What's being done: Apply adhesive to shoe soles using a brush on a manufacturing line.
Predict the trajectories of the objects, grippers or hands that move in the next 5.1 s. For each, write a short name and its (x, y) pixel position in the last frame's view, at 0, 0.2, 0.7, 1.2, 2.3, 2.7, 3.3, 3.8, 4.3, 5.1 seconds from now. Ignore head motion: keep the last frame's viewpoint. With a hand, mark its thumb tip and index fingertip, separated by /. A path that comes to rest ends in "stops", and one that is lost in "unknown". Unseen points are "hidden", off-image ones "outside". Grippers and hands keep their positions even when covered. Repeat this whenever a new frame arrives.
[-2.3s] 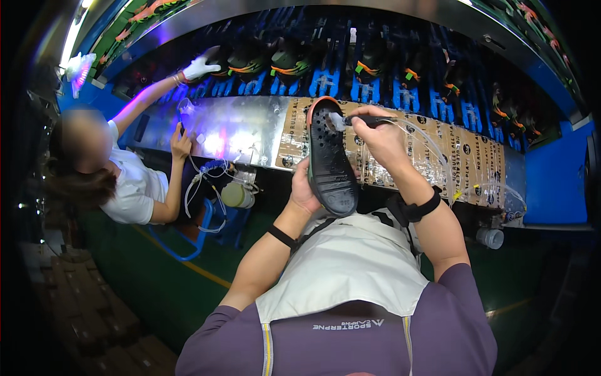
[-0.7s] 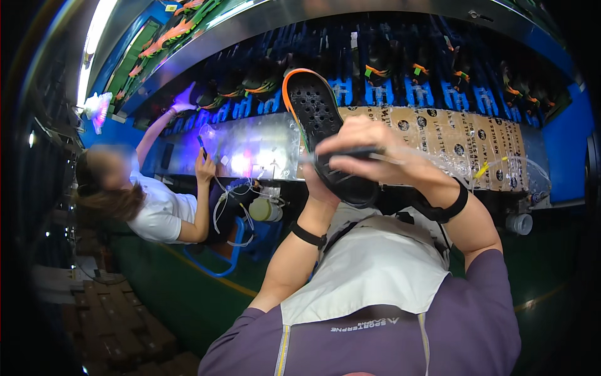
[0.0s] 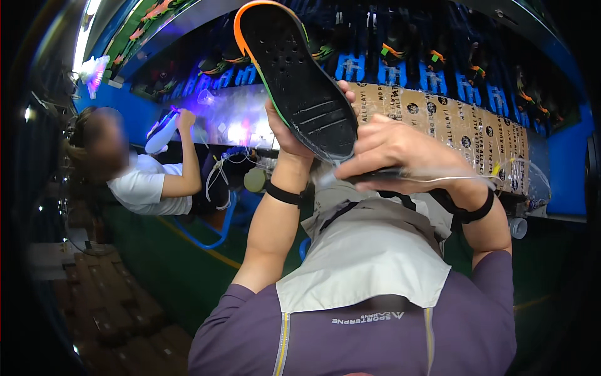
glue brush with feed tube: (362, 175) (364, 165) (375, 151) (375, 144) (379, 97) (358, 133) (384, 112) (398, 105) (408, 120) (403, 118)
black sole with orange heel: (299, 83) (295, 69) (335, 67) (377, 76) (348, 96) (336, 101) (328, 97) (307, 103) outside outside
left hand: (260, 94)/(325, 71) (254, 86)/(328, 63) (294, 51)/(349, 54) (334, 54)/(358, 61) (311, 87)/(350, 87) (312, 99)/(344, 93) (312, 106)/(332, 93) (279, 111)/(312, 97) outside outside
right hand: (360, 179)/(341, 167) (365, 178)/(348, 160) (372, 170)/(355, 154) (375, 169)/(356, 153) (371, 105)/(364, 94) (357, 143)/(343, 125) (378, 106)/(374, 103) (397, 110)/(395, 103) (406, 122)/(406, 111) (402, 122)/(401, 110)

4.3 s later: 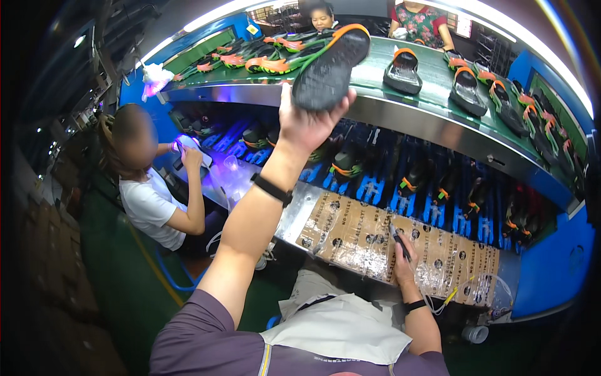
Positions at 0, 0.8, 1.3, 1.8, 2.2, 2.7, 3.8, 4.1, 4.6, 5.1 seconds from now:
glue brush with feed tube: (401, 244) (397, 242) (398, 242) (408, 233) (364, 218) (357, 208) (349, 224) (345, 231) (330, 257) (342, 252)
black sole with orange heel: hidden (267, 54) (278, 83) (315, 198) (338, 231) (343, 237) (335, 234) (326, 228) (304, 205) (305, 174)
left hand: (290, 85)/(340, 84) (278, 68)/(279, 63) (278, 88)/(266, 85) (309, 196)/(320, 188) (307, 212)/(345, 210) (317, 216)/(351, 213) (310, 210)/(344, 210) (301, 204)/(334, 201) (278, 184)/(323, 189) (267, 156)/(328, 157)
right hand: (398, 246)/(401, 237) (396, 245)/(398, 235) (395, 244)/(397, 235) (405, 232)/(404, 228) (360, 218)/(357, 212) (351, 208)/(349, 202) (344, 230)/(340, 218) (339, 240)/(335, 226) (326, 260)/(318, 246) (338, 256)/(329, 243)

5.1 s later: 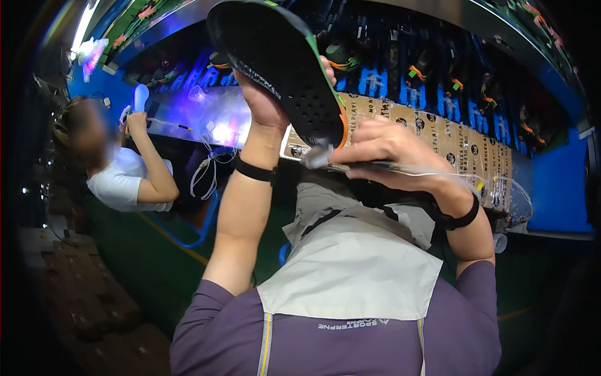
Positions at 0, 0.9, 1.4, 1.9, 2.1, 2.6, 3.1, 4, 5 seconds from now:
glue brush with feed tube: (355, 163) (360, 147) (391, 124) (368, 122) (357, 101) (347, 149) (334, 109) (320, 151) (346, 160)
black sole with orange heel: (282, 71) (371, 77) (302, 73) (317, 145) (329, 138) (322, 124) (322, 128) (311, 111) (286, 77)
left hand: (226, 64)/(308, 44) (386, 29)/(386, 68) (262, 55)/(304, 47) (294, 146)/(329, 145) (306, 143)/(341, 137) (295, 130)/(332, 119) (297, 135)/(331, 120) (285, 130)/(324, 110) (247, 95)/(315, 75)
right hand: (350, 168)/(335, 154) (362, 152)/(344, 135) (388, 132)/(380, 120) (361, 121)/(358, 118) (346, 101)/(344, 97) (338, 148)/(333, 139) (331, 112)/(326, 93) (320, 155)/(308, 140) (344, 180)/(327, 164)

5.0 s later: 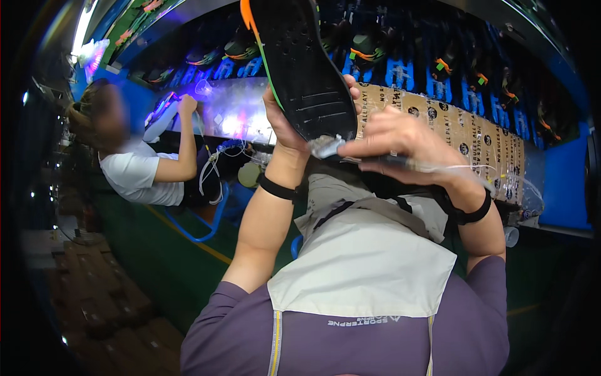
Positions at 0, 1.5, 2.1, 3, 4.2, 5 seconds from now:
glue brush with feed tube: (366, 154) (395, 101) (384, 100) (391, 123) (409, 137) (406, 133)
black sole with orange heel: (300, 66) (350, 85) (339, 93) (325, 89) outside outside
left hand: (260, 86)/(331, 63) (315, 72)/(354, 76) (310, 93)/(343, 86) (308, 100)/(330, 90) outside outside
right hand: (364, 175)/(347, 158) (386, 116)/(378, 96) (377, 110)/(368, 95) (385, 124)/(381, 119) (404, 135)/(404, 123) (402, 134)/(403, 123)

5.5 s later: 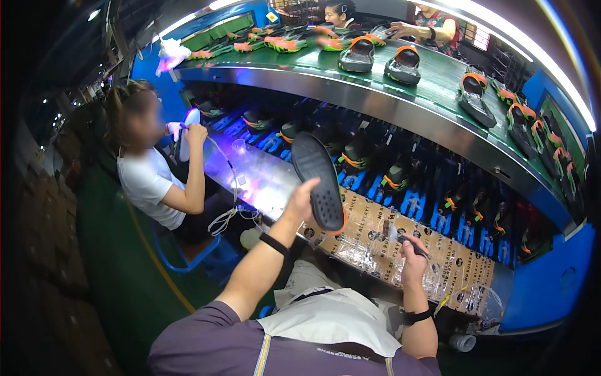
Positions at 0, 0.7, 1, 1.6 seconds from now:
glue brush with feed tube: (410, 244) (373, 207) (361, 216) (361, 215)
black sole with orange heel: (318, 182) (349, 230) stops
left hand: (317, 179)/(327, 176) (324, 208)/(359, 209) (327, 206)/(357, 206) (321, 208)/(354, 207)
right hand: (404, 243)/(402, 237) (366, 206)/(363, 199) (355, 217)/(355, 207) (359, 216)/(355, 202)

